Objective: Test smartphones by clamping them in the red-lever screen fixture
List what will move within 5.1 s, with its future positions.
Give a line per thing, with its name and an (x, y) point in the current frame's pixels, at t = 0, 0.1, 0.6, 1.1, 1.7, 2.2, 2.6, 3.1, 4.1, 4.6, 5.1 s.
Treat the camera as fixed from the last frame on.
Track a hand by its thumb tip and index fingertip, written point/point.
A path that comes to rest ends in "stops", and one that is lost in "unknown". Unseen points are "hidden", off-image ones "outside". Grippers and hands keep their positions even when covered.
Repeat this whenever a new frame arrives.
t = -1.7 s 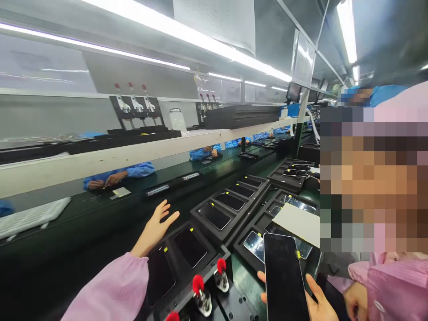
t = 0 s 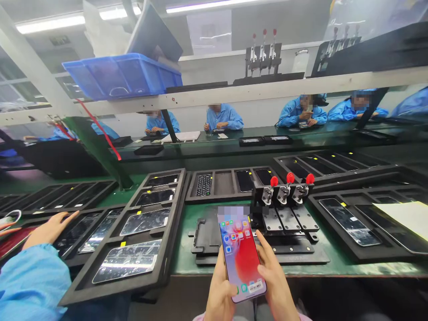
smartphone with barcode sticker: (241, 256) (243, 258) (244, 261) (246, 263) (245, 264) (246, 268) (246, 268) (239, 266) (224, 255) (216, 251) (216, 256)
left hand: (237, 290)/(232, 239) (238, 293)/(232, 239) (240, 296)/(235, 243) (243, 297)/(235, 243) (240, 286)/(231, 243) (248, 290)/(231, 250) (248, 293)/(232, 252) (232, 293)/(224, 246) (218, 282)/(212, 246) (208, 277)/(205, 248) (205, 275)/(204, 244)
right hand: (259, 260)/(257, 231) (259, 272)/(257, 234) (261, 286)/(258, 238) (262, 283)/(259, 239) (260, 274)/(259, 240) (251, 264)/(260, 245) (250, 264)/(260, 245) (255, 280)/(254, 242) (234, 293)/(247, 242) (235, 291)/(239, 259) (232, 291)/(239, 252)

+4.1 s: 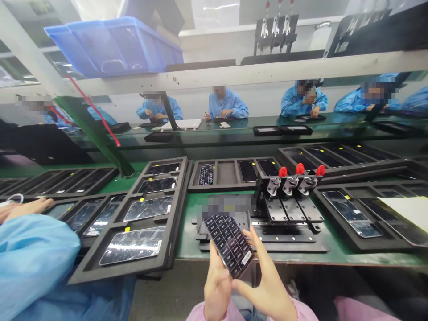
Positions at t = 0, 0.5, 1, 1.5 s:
smartphone with barcode sticker: (228, 243) (220, 238) (220, 242) (220, 227)
left hand: (223, 267)/(216, 233) (212, 262)/(208, 235) (209, 260)/(207, 231) (218, 248)/(212, 224)
right hand: (238, 277)/(252, 231) (239, 275)/(243, 247) (236, 276)/(243, 240) (239, 250)/(244, 216)

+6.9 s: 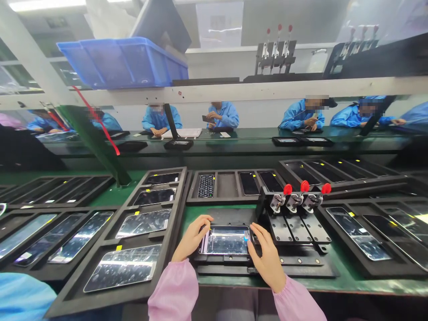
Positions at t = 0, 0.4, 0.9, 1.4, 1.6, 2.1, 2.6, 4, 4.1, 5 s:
smartphone with barcode sticker: (225, 241) (225, 241) (257, 238) stops
red-tipped clamp lever: (288, 190) (288, 190) (288, 190) (288, 190) (288, 190) (285, 196) (278, 216) stops
black sliding phone holder plate: (225, 244) (225, 244) (258, 243) stops
left hand: (210, 225)/(211, 231) (208, 224)/(211, 225) (231, 223)/(237, 216) (238, 240)/(230, 230) (235, 238)/(227, 227) (233, 232)/(227, 222) (234, 232)/(233, 222) (231, 230)/(229, 217) (230, 229)/(229, 217) (234, 229)/(233, 216)
right hand: (251, 242)/(250, 227) (248, 246)/(244, 245) (240, 256)/(236, 245) (240, 256)/(240, 242) (243, 262)/(245, 244) (282, 197)/(282, 197) (278, 231)/(279, 214) (310, 272)/(303, 262) (306, 270)/(300, 263) (231, 268)/(238, 246)

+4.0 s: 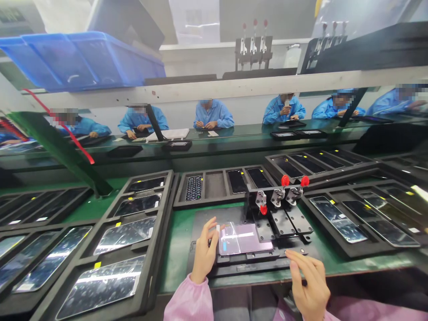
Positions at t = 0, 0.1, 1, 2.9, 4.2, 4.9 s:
right hand: (294, 264)/(288, 256) (291, 263)/(285, 256) (219, 271)/(226, 247) (279, 277)/(277, 271) (296, 268)/(297, 263) (297, 269)/(297, 264)

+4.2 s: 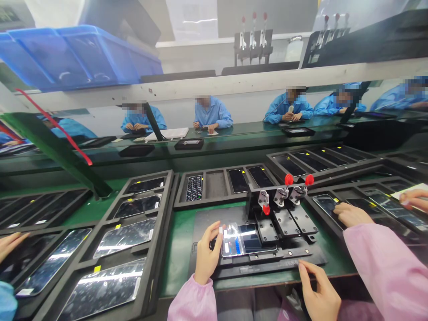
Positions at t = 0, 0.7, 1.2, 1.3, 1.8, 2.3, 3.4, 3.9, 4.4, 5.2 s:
smartphone with barcode sticker: (247, 239) (247, 239) (247, 239) (247, 239) (247, 239) (249, 239) (264, 236) stops
red-tipped clamp lever: (266, 210) (266, 210) (266, 210) (266, 210) (266, 210) (270, 181) stops
red-tipped clamp lever: (289, 180) (289, 180) (289, 180) (289, 180) (289, 180) (289, 180) (289, 180) (288, 199) (282, 206) (282, 208)
black sliding phone holder plate: (249, 243) (249, 243) (249, 243) (249, 243) (249, 243) (250, 244) (265, 241) stops
left hand: (222, 234)/(220, 223) (222, 234)/(220, 223) (221, 234)/(220, 223) (221, 233)/(219, 223) (221, 226)/(217, 217) (226, 226)/(220, 216) (236, 226)/(230, 217) (242, 234)/(236, 219) (240, 232)/(238, 217) (239, 231)/(236, 216)
right hand: (301, 269)/(302, 264) (302, 270)/(302, 265) (301, 267)/(301, 263) (301, 260)/(300, 257) (267, 209)/(260, 193) (291, 192)/(291, 180) (317, 233)/(315, 229) (293, 214)/(288, 205) (281, 228)/(284, 207) (330, 252)/(328, 241)

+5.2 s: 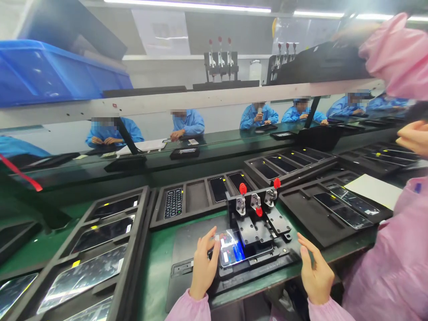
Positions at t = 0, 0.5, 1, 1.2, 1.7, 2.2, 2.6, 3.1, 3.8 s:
smartphone with barcode sticker: (243, 244) (243, 244) (243, 244) (243, 244) (243, 244) (243, 244) (243, 244) (244, 244) (257, 239)
black sliding phone holder plate: (245, 249) (245, 249) (245, 249) (245, 249) (245, 249) (245, 249) (245, 249) (245, 248) (259, 244)
left hand: (219, 243)/(216, 228) (217, 247)/(216, 231) (217, 246)/(215, 231) (217, 246)/(215, 231) (217, 246)/(215, 232) (217, 246)/(215, 231) (217, 246)/(216, 232) (221, 240)/(218, 227) (229, 235)/(226, 224)
right hand: (302, 248)/(300, 238) (295, 247)/(295, 242) (294, 247)/(295, 242) (294, 246)/(295, 242) (294, 246)/(294, 242) (294, 246)/(294, 242) (291, 240)/(291, 236) (274, 202)/(276, 184) (273, 184)/(272, 173)

